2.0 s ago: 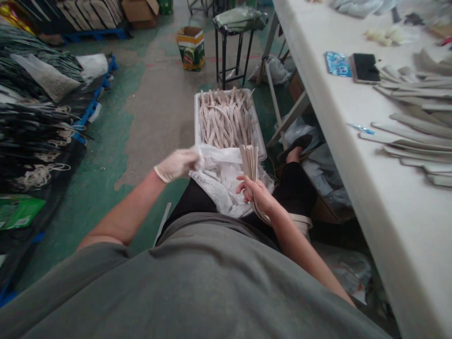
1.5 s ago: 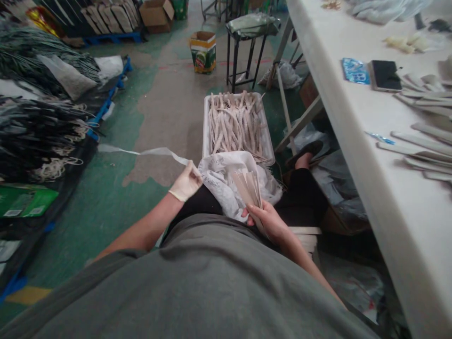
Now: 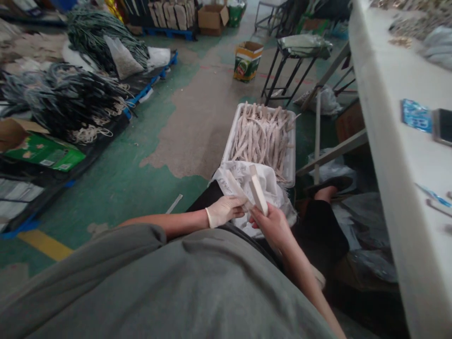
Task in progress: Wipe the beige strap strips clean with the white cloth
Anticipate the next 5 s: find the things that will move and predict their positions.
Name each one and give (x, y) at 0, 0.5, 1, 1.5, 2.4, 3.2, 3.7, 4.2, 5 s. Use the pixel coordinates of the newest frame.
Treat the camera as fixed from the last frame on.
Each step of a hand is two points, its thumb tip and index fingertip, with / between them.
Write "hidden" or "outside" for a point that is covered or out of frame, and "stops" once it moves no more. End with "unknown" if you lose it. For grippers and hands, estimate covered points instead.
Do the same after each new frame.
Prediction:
bundle of beige straps: (260, 198) (263, 198) (273, 205) (276, 210) (263, 203) (263, 225) (354, 278) (311, 198) (322, 211)
beige strap: (241, 194) (244, 199) (250, 203) (253, 209) (247, 203) (243, 214) (247, 224) (260, 217) (268, 236)
thin translucent white sleeve: (229, 179) (223, 176) (220, 179) (225, 183) (232, 190) (237, 210) (247, 224) (260, 217) (268, 236)
left hand: (246, 195)/(242, 196) (240, 186)/(236, 188) (238, 185)/(233, 187) (241, 190)/(235, 192) (256, 207)/(250, 209) (253, 212)/(256, 215) (203, 162)/(211, 160) (270, 199)/(270, 209) (283, 229)/(266, 231)
right hand: (252, 210)/(255, 215) (253, 210)/(256, 216) (267, 221)/(271, 230) (265, 225)/(268, 231) (259, 216)/(258, 218) (264, 226)/(255, 226) (301, 267)/(296, 272) (286, 207)/(288, 214) (300, 209)/(294, 208)

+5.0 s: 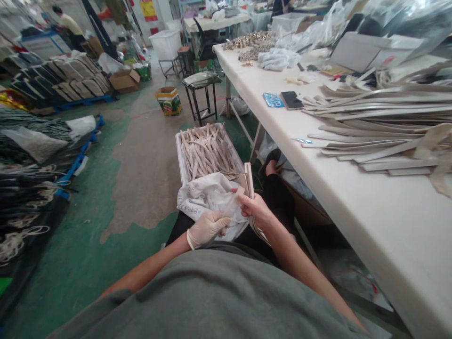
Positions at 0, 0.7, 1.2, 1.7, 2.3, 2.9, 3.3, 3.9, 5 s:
bundle of beige straps: (250, 186) (278, 186) (271, 215) (268, 217) (266, 216) (267, 215) (270, 213) (224, 203) (233, 165)
beige strap: (227, 231) (208, 190) (180, 136) hidden hidden hidden hidden hidden hidden
thin translucent white sleeve: (227, 231) (208, 190) (180, 136) hidden hidden hidden hidden hidden hidden
thin translucent white sleeve: hidden hidden hidden hidden hidden hidden hidden (211, 220) (219, 194)
left hand: (233, 217)/(227, 227) (203, 195)/(202, 203) (169, 118)/(174, 122) unknown
right hand: (236, 194)/(236, 196) (263, 191)/(262, 190) (270, 221)/(269, 217) (269, 220)/(267, 216) (269, 220)/(266, 216) (268, 219)/(265, 217) (269, 218)/(267, 220) (210, 213)/(217, 218) (221, 171)/(223, 177)

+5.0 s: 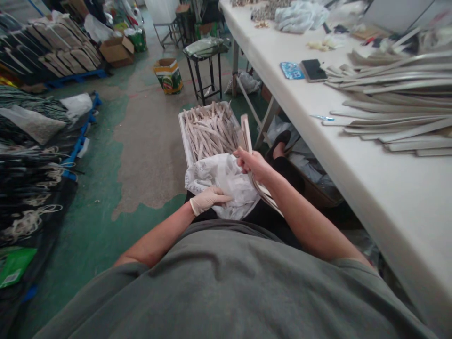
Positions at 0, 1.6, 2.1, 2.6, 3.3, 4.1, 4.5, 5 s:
bundle of beige straps: (246, 143) (248, 190) (223, 187) (200, 185) (215, 188) (212, 187) (212, 185) (225, 202)
beige strap: hidden (232, 192) (148, 170) (186, 194) (212, 203) (207, 196) (205, 195) (211, 196)
thin translucent white sleeve: (230, 174) (212, 181) (112, 169) (142, 195) (183, 196) (190, 191) (192, 191) (200, 195)
left hand: (233, 198)/(228, 202) (225, 181)/(223, 183) (158, 179)/(166, 171) (176, 188)/(178, 191) (199, 194)/(198, 198) (203, 192)/(204, 195) (208, 192)/(207, 195) (206, 194)/(209, 195)
right hand: (234, 150)/(235, 157) (226, 196)/(228, 193) unknown

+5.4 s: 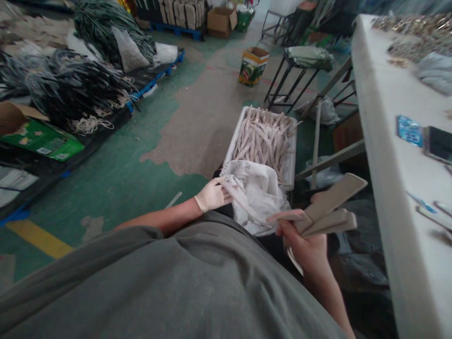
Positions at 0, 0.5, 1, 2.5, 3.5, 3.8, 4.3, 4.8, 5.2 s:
bundle of beige straps: (326, 213) (323, 213) (322, 193) (323, 220) (319, 223) (336, 217) (306, 194) (290, 207) (319, 194)
beige strap: (251, 211) (224, 218) (264, 223) hidden hidden hidden hidden hidden hidden
thin translucent white sleeve: (251, 211) (224, 218) (264, 223) hidden hidden hidden hidden hidden hidden
thin translucent white sleeve: hidden hidden hidden hidden hidden (280, 168) (279, 183) (269, 181) (267, 180)
left hand: (223, 179)/(232, 182) (241, 158)/(245, 160) (287, 215)/(280, 220) (275, 180)/(272, 179) (278, 177)/(276, 177) (265, 185)/(269, 188) (287, 142)/(291, 142) (273, 141)/(279, 140) (247, 168)/(235, 174)
right hand: (279, 219)/(273, 221) (288, 218)/(278, 218) (299, 200)/(292, 200) (312, 221)/(307, 218) (307, 224)/(301, 224) (308, 217)/(293, 209) (289, 211)/(262, 200) (269, 219)/(261, 222) (294, 197)/(287, 199)

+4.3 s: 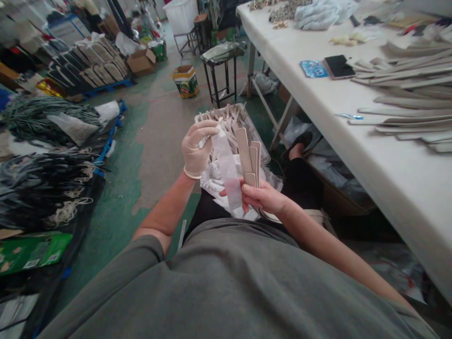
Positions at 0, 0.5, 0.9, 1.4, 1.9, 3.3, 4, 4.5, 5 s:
bundle of beige straps: (250, 166) (249, 182) (270, 157) (253, 161) (257, 158) (253, 161) (261, 153) (270, 175) (280, 190)
thin translucent white sleeve: (228, 169) (232, 169) (233, 169) (250, 188) (251, 187) (252, 198) (255, 184) (180, 123) (201, 172)
left hand: (215, 135)/(219, 133) (221, 135)/(226, 132) (214, 168)/(209, 179) (257, 198)/(248, 198) (257, 194)/(249, 198) (258, 194)/(255, 195) (262, 211)/(258, 213) (133, 91)/(147, 92) (233, 182)/(230, 190)
right hand: (241, 188)/(226, 190) (237, 202)/(237, 208) (253, 171)/(252, 175) (245, 170)/(247, 175) (250, 166)/(251, 170) (252, 167)/(253, 172) (258, 160)/(259, 164) (266, 175)/(256, 191) (265, 203)/(270, 208)

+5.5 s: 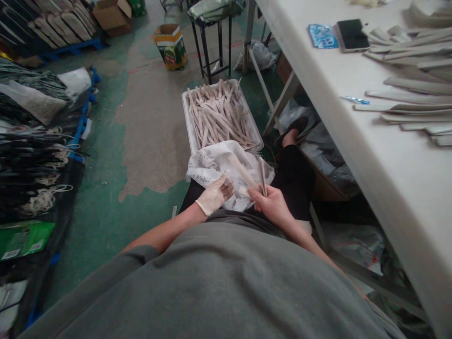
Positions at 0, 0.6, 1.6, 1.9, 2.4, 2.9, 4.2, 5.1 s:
bundle of beige straps: (263, 179) (248, 175) (226, 169) (227, 169) (228, 163) (250, 171) (309, 182) (276, 152)
beige strap: (244, 175) (238, 172) (211, 177) (205, 175) (215, 176) (232, 180) (225, 192) (245, 147)
thin translucent white sleeve: (222, 169) (224, 170) (190, 173) (177, 173) (193, 176) (194, 171) (225, 192) (245, 147)
left hand: (226, 172)/(226, 181) (234, 179)/(231, 184) (221, 176)/(225, 179) (214, 174)/(217, 177) (215, 172)/(223, 174) (213, 168)/(219, 167) (150, 142)/(154, 138) (234, 164)/(237, 161)
right hand: (248, 189)/(253, 196) (244, 185)/(249, 187) (232, 181)/(238, 182) (230, 180)/(237, 181) (231, 180)/(239, 180) (242, 182)/(251, 183) (285, 191)/(286, 191) (253, 170)/(245, 156)

